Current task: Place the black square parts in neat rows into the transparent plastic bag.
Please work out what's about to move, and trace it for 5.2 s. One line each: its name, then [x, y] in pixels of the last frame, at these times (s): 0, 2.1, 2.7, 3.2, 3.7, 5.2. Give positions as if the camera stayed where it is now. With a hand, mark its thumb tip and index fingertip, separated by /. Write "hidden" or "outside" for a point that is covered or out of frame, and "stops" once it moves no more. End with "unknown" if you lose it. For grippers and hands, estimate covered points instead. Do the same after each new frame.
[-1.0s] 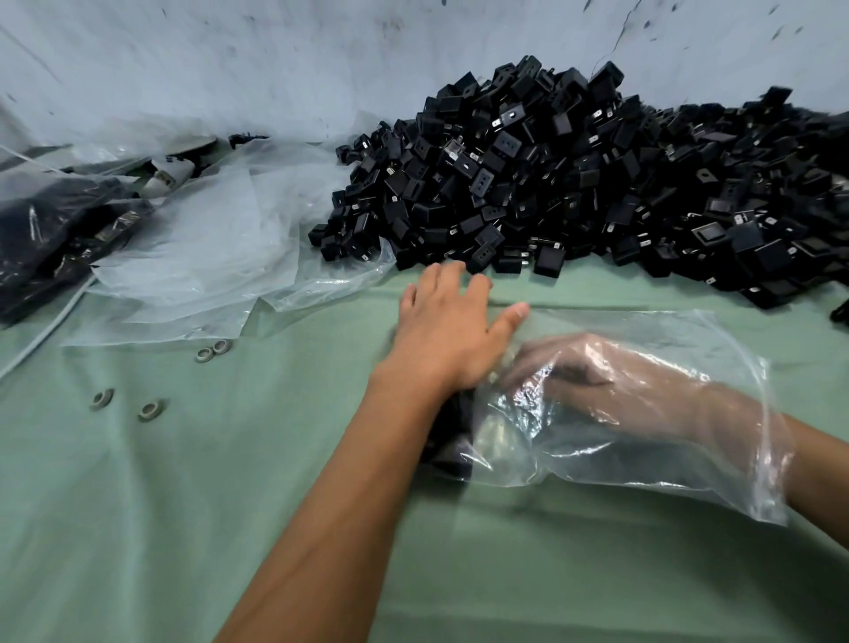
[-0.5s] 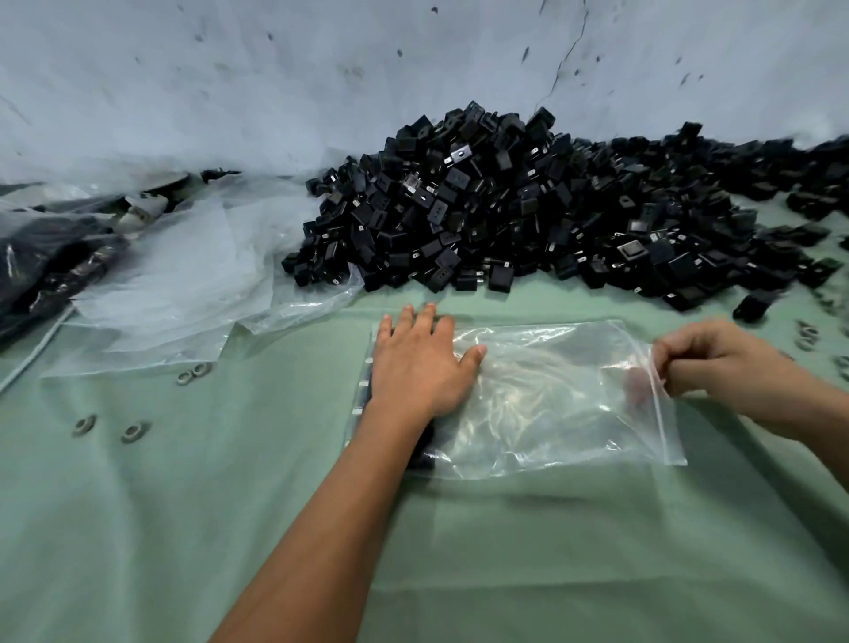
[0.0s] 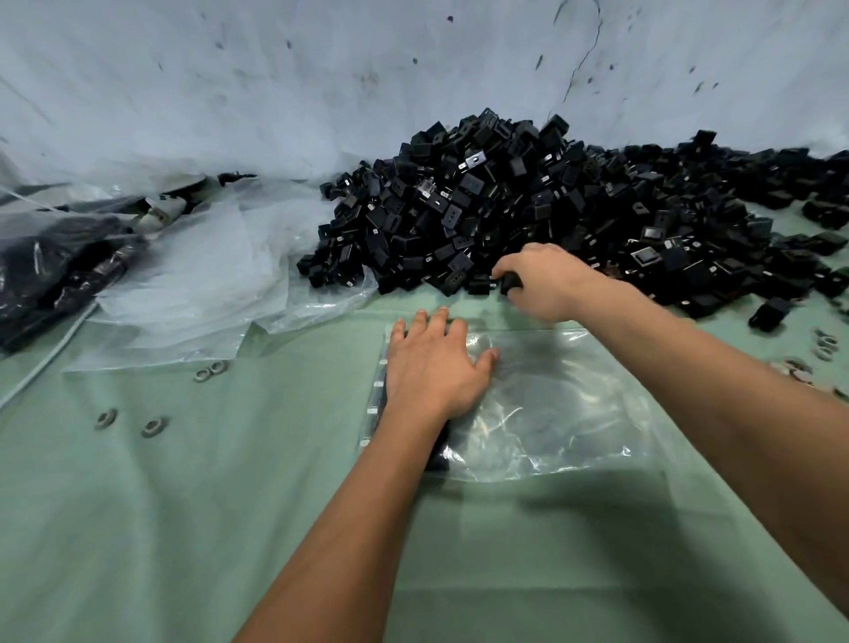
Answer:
transparent plastic zip bag: [515, 403] [547, 401] [551, 405] [550, 401] [548, 404] [524, 404]
black square plug part: [509, 281] [487, 443] [477, 452] [484, 453] stops
left hand: [494, 344]/[460, 316] [571, 257]/[561, 276] [402, 294]/[414, 303] [410, 298]/[425, 320] [413, 289]/[422, 317] [641, 337]/[660, 333]
right hand: [515, 289]/[495, 274] [500, 452]/[483, 435] [484, 442]/[468, 420] [500, 439]/[474, 423] [654, 310]/[651, 313] [658, 398]/[641, 361]

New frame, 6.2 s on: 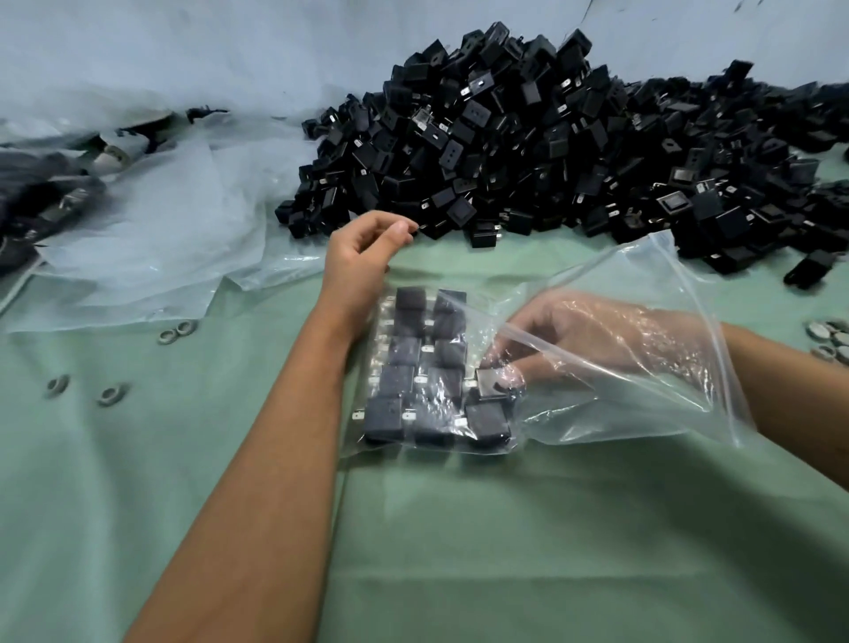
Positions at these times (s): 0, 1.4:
left hand: [402, 231]/[416, 235] [424, 243]/[435, 274]
right hand: [496, 377]/[482, 376] [499, 352]/[478, 363]

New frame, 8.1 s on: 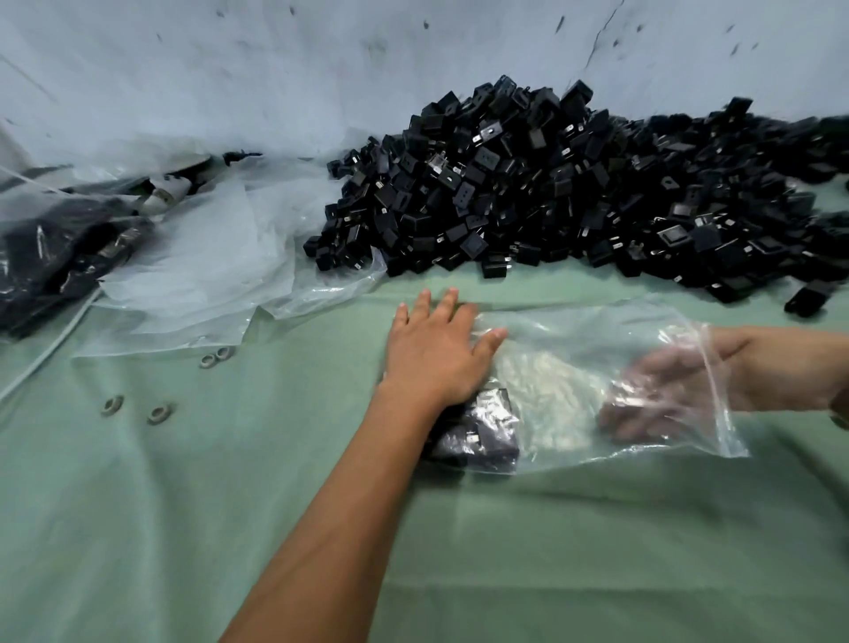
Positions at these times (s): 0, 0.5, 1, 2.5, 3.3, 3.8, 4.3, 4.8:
transparent plastic zip bag: [564, 390] [555, 391] [555, 391] [566, 384] [549, 384] [551, 390] [537, 397] [537, 397]
black square plug part: [495, 266] [495, 266] [505, 278] [512, 373] [494, 378] stops
left hand: [500, 322]/[473, 296] [503, 327]/[472, 299] [506, 323]/[474, 295] [623, 256]/[632, 254] [432, 276]/[447, 298] [442, 283]/[455, 310] [390, 266]/[409, 276] [325, 271]/[335, 273]
right hand: [642, 415]/[588, 416] [549, 258]/[539, 266] [488, 283]/[504, 257] [520, 369]/[514, 362] [502, 370]/[485, 371] [659, 363]/[645, 371] [463, 277]/[456, 288] [345, 273]/[322, 247]

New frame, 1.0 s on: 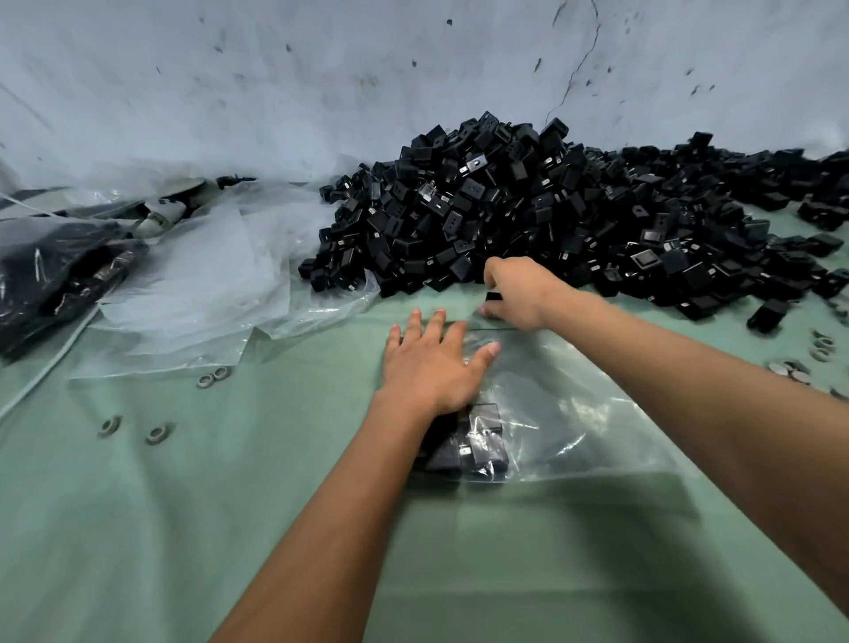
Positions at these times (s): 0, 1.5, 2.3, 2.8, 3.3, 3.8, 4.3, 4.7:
black square plug part: [492, 298] [500, 389] [484, 393] stops
black square plug part: hidden hidden hidden hidden hidden hidden [406, 303] [530, 277]
left hand: [494, 341]/[463, 315] [598, 280]/[606, 278] [424, 297]/[438, 318] [433, 304]/[445, 329] [384, 288]/[402, 297] [321, 293]/[331, 295] [337, 299]/[344, 298] [367, 282]/[377, 281]
right hand: [476, 303]/[490, 279] [508, 384]/[502, 378] [491, 386]/[475, 387] [635, 377]/[623, 384] [453, 298]/[447, 308] [340, 294]/[317, 269] [401, 314]/[393, 300] [514, 293]/[515, 267]

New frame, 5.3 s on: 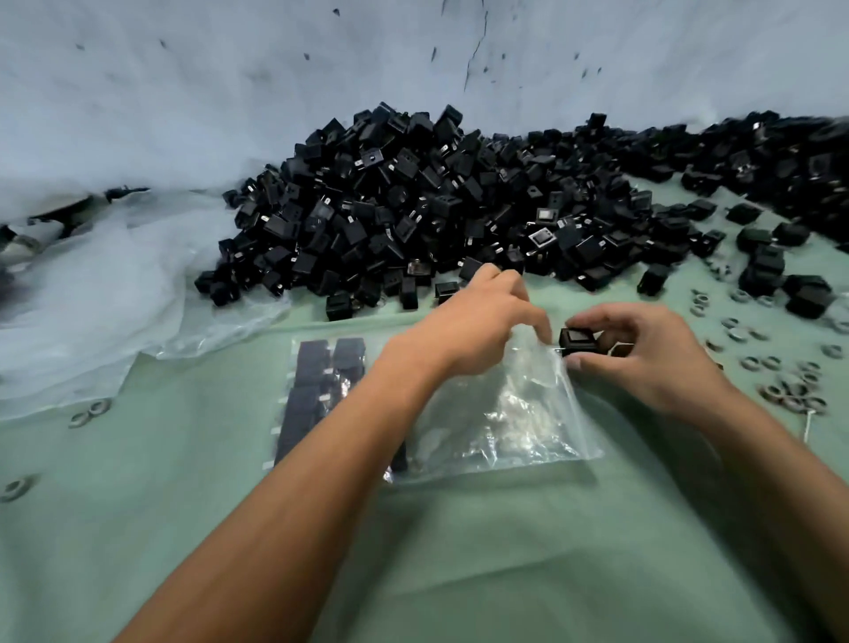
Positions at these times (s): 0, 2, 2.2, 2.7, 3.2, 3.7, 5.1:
transparent plastic zip bag: [435, 404] [447, 393] [447, 392] [446, 390] [447, 397] [441, 406] [434, 402]
black square plug part: [578, 341] [392, 365] stops
black square plug part: [340, 306] [340, 306] [340, 306] [340, 306] [340, 306] [340, 306] [501, 367]
left hand: [500, 328]/[551, 335] [325, 297]/[338, 304] [324, 295]/[337, 303] [323, 296]/[339, 304] [325, 296]/[341, 309] [297, 297]/[315, 303] [511, 317]/[518, 307]
right hand: [566, 366]/[567, 331] [408, 374]/[370, 349] [413, 367]/[378, 340] [405, 371]/[372, 347] [564, 339]/[534, 350] [364, 296]/[343, 295] [506, 353]/[500, 356]

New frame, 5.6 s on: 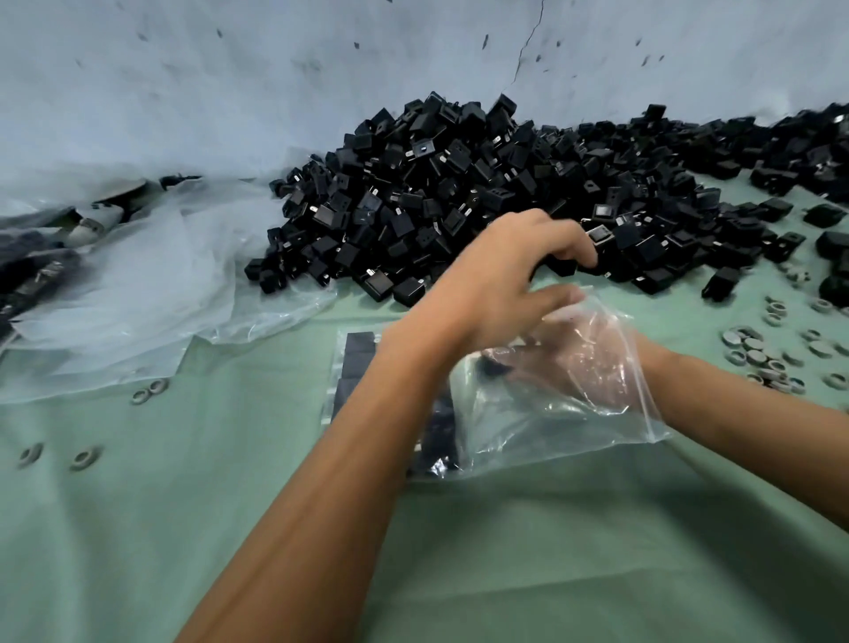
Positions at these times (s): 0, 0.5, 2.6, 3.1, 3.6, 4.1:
black square plug part: [495, 362] hidden [424, 338] stops
left hand: [571, 292]/[581, 268] [391, 298]/[399, 326] [378, 282]/[393, 323] [383, 332]/[383, 328] [394, 335]/[380, 334] [403, 331]/[382, 338]
right hand: [528, 370]/[527, 360] [493, 381]/[488, 379] [458, 351]/[428, 327] [478, 368]/[447, 343] [463, 364]/[428, 323] [453, 371]/[416, 327]

